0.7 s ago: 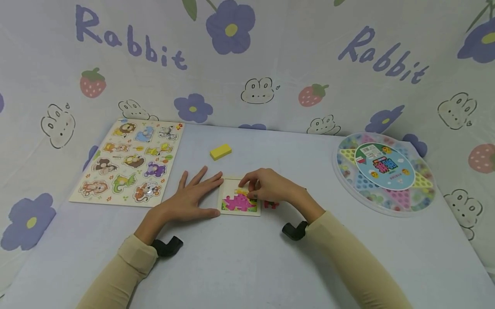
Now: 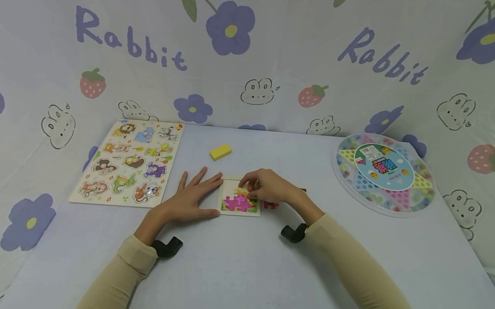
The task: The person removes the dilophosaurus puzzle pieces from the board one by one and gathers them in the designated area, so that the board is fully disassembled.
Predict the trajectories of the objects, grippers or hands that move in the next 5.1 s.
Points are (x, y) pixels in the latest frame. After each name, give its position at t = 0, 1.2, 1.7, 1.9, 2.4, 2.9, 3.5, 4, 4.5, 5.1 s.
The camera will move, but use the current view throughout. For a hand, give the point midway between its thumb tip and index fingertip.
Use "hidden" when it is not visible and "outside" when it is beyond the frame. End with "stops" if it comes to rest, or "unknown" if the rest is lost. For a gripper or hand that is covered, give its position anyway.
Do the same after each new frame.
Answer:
pink and yellow puzzle piece: (241, 195) (241, 194) (241, 195) (242, 194) (258, 195) (279, 202) (285, 206) (286, 206) (285, 206) (285, 211)
right hand: (247, 189) (246, 190) (247, 185) (248, 184) (264, 185) (282, 191) (288, 196) (288, 195) (288, 196) (283, 189)

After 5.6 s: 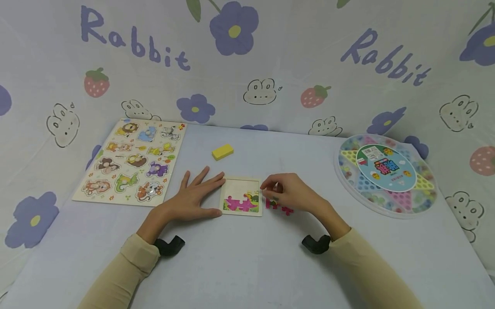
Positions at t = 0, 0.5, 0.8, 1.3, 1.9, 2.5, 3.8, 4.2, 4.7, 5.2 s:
yellow and green puzzle piece: (254, 197) (253, 197) (253, 197) (252, 196) (251, 196) (251, 196) (251, 196) (256, 194) (280, 198) (298, 203)
right hand: (265, 190) (260, 193) (260, 194) (260, 193) (259, 191) (260, 194) (258, 189) (264, 187) (285, 190) (302, 196)

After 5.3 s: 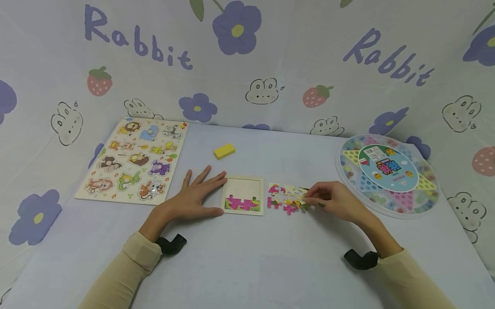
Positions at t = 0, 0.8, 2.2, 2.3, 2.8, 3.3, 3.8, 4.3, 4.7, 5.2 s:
right hand: (305, 197) (308, 202) (305, 200) (301, 198) (265, 198) (243, 196) stops

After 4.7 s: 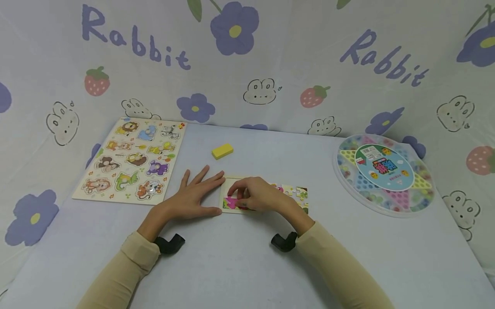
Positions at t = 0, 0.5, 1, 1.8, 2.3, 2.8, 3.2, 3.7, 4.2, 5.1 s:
pink puzzle corner piece with green grass: (230, 203) (230, 202) (230, 201) (238, 200) (258, 202) (270, 212) (271, 216) stops
right hand: (239, 196) (238, 196) (237, 193) (245, 190) (264, 193) (275, 202) (275, 206) (275, 206) (274, 206) (269, 202)

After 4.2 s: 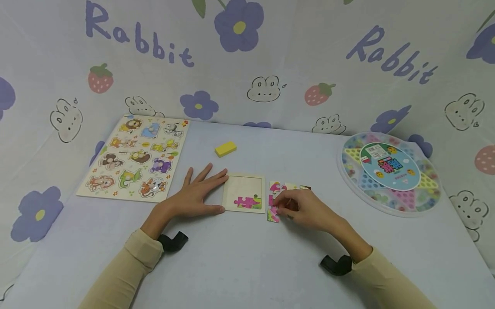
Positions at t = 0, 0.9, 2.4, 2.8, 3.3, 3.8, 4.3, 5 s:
right hand: (278, 205) (273, 201) (254, 198) (254, 198) (254, 198) (253, 197) (252, 196) (260, 196)

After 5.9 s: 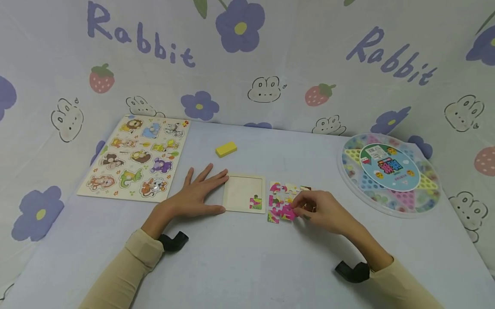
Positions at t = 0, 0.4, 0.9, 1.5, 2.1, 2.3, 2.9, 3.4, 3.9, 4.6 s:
right hand: (293, 207) (295, 212) (295, 212) (295, 215) (295, 215) (295, 214) (278, 205) (261, 196) stops

